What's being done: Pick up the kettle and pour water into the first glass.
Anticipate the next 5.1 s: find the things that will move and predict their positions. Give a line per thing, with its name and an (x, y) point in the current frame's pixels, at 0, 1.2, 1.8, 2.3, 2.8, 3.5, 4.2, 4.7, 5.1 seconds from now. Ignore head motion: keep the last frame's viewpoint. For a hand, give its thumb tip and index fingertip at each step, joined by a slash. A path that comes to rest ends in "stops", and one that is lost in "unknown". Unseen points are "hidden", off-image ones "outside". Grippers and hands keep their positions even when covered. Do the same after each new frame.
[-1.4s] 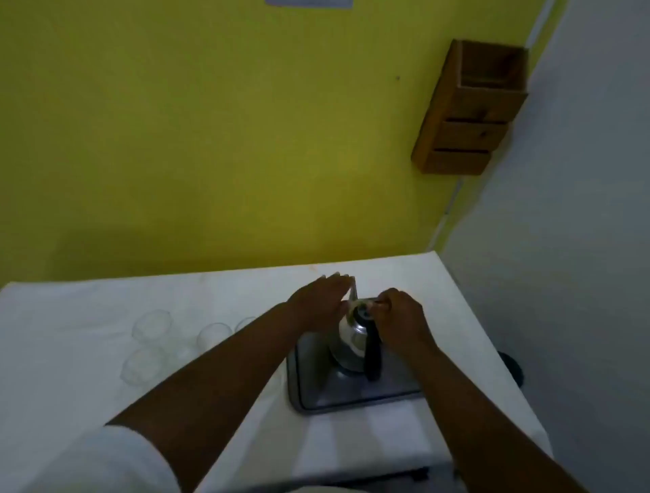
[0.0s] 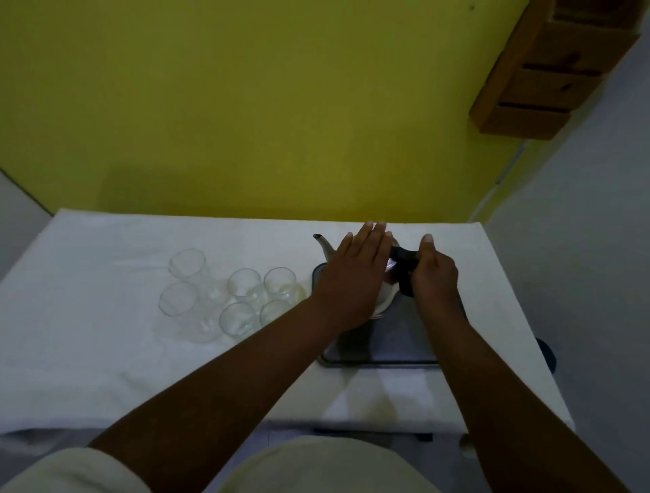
steel kettle with black handle: (372, 278) (265, 291) (274, 284) (278, 279) (277, 277) (278, 274) stops
left hand: (375, 271)/(384, 231) (245, 294)/(237, 237) (252, 293)/(243, 233) (256, 291)/(244, 229) stops
right hand: (432, 234)/(410, 253) (287, 212)/(291, 247) (292, 205)/(299, 245) (292, 197)/(300, 240) (288, 197)/(299, 240) (286, 190)/(300, 235) (287, 188)/(301, 233) stops

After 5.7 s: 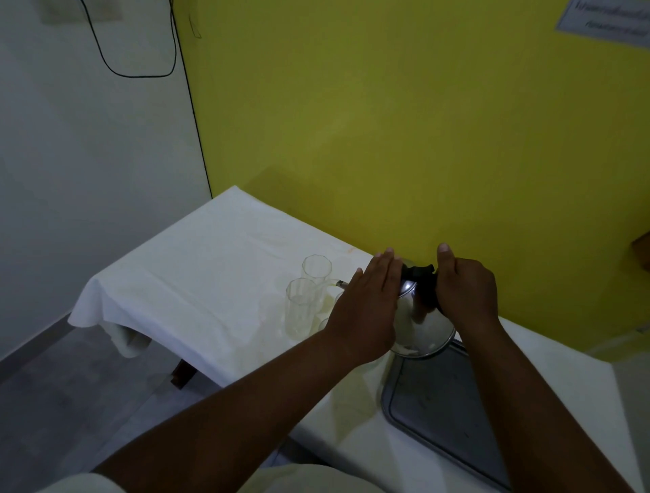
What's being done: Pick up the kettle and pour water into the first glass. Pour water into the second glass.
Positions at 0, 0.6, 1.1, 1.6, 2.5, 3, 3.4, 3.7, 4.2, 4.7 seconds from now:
steel kettle with black handle: (413, 311) (396, 311) (387, 290) (399, 288) (410, 283) (412, 281) (412, 281) (414, 279) (416, 276) (417, 274)
left hand: (382, 313)/(395, 255) (376, 305)/(389, 254) (373, 280)/(385, 233) (375, 281)/(382, 234) (383, 280)/(389, 228) (383, 279)/(390, 227) (384, 278)/(390, 226) (384, 278)/(391, 225) stops
right hand: (447, 242)/(440, 286) (438, 249)/(428, 287) (433, 232)/(420, 268) (428, 225)/(423, 261) (436, 214)/(434, 256) (436, 211)/(436, 253) (437, 210)/(436, 252) (436, 210)/(437, 251) (438, 206)/(440, 249) (437, 204)/(439, 247)

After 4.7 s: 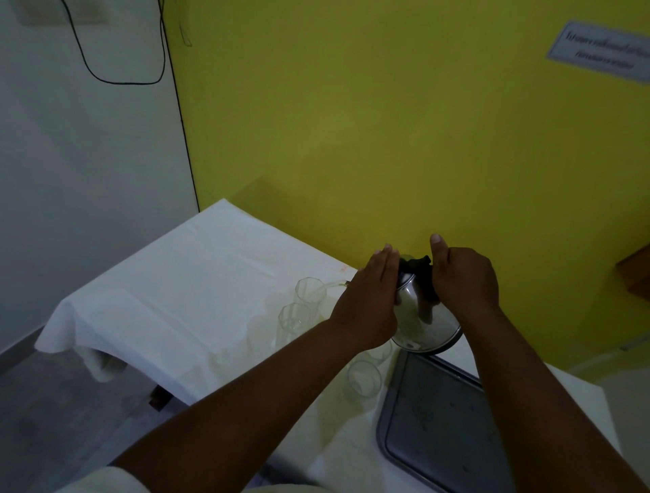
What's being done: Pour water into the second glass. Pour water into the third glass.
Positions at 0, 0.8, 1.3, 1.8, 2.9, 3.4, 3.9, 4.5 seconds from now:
steel kettle with black handle: (417, 306) (419, 304) (418, 306) (404, 311) (429, 397) (437, 405) (444, 408) (446, 408)
left hand: (384, 305)/(392, 249) (385, 304)/(391, 247) (385, 304)/(392, 248) (384, 307)/(394, 252) (398, 395)/(406, 333) (404, 402)/(413, 338) (409, 406)/(421, 340) (412, 406)/(424, 340)
right hand: (439, 233)/(441, 278) (440, 231)/(441, 275) (441, 232)/(440, 276) (444, 246)/(434, 289) (456, 326)/(453, 368) (463, 335)/(464, 381) (471, 335)/(471, 381) (476, 337)/(474, 384)

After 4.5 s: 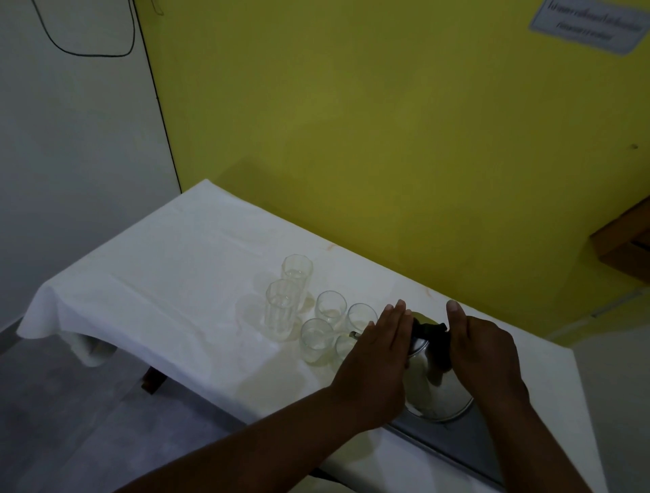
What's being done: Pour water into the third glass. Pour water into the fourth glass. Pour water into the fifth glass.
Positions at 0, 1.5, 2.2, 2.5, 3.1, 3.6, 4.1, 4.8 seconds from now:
steel kettle with black handle: (428, 369) (418, 327) (426, 329) (429, 327) (427, 325) (426, 326) (427, 335) (454, 348)
left hand: (396, 369)/(408, 307) (392, 325)/(401, 269) (397, 329)/(405, 272) (399, 328)/(407, 270) (399, 326)/(406, 268) (398, 324)/(409, 266) (416, 329)/(433, 273) (424, 345)/(433, 289)
right hand: (455, 302)/(454, 346) (445, 264)/(441, 304) (449, 264)/(449, 306) (450, 262)/(451, 303) (451, 260)/(450, 300) (455, 264)/(451, 303) (485, 282)/(467, 318) (479, 284)/(478, 320)

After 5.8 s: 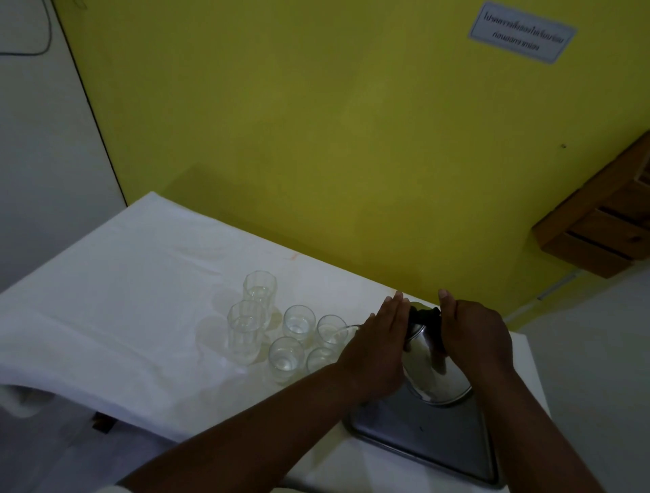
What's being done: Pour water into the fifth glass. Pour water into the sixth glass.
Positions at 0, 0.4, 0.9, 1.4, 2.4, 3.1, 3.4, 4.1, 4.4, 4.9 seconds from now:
steel kettle with black handle: (430, 355) (430, 355) (431, 356) (432, 358) (417, 386) (416, 377) (416, 376) (416, 377) (417, 378) (418, 384)
left hand: (398, 357)/(404, 297) (397, 357)/(404, 296) (399, 357)/(405, 297) (400, 357)/(412, 298) (382, 396)/(386, 335) (382, 395)/(379, 331) (384, 397)/(379, 329) (385, 397)/(380, 330) stops
right hand: (447, 289)/(449, 325) (448, 288)/(450, 324) (450, 290)/(449, 327) (458, 294)/(453, 331) (428, 323)/(433, 350) (415, 314)/(435, 350) (414, 313)/(432, 343) (417, 320)/(436, 351) (418, 317)/(432, 345) (423, 319)/(431, 350)

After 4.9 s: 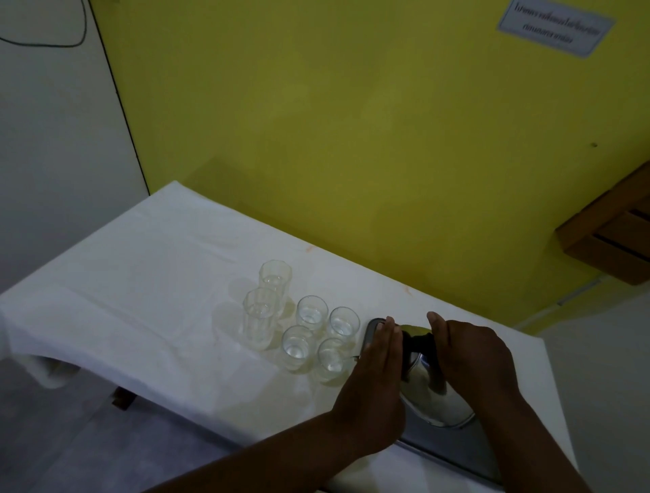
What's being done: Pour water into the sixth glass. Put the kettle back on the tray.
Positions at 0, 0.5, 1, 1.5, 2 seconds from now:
steel kettle with black handle: (429, 377) (424, 391) (437, 401) (461, 389) (454, 387)
left hand: (395, 389)/(395, 326) (399, 391)/(408, 334) (453, 400)/(458, 351) (495, 395)/(487, 358) (475, 405)/(480, 372)
right hand: (437, 313)/(444, 345) (452, 333)/(449, 375) (493, 384)/(469, 391) (476, 400)/(458, 385) (458, 408)/(446, 399)

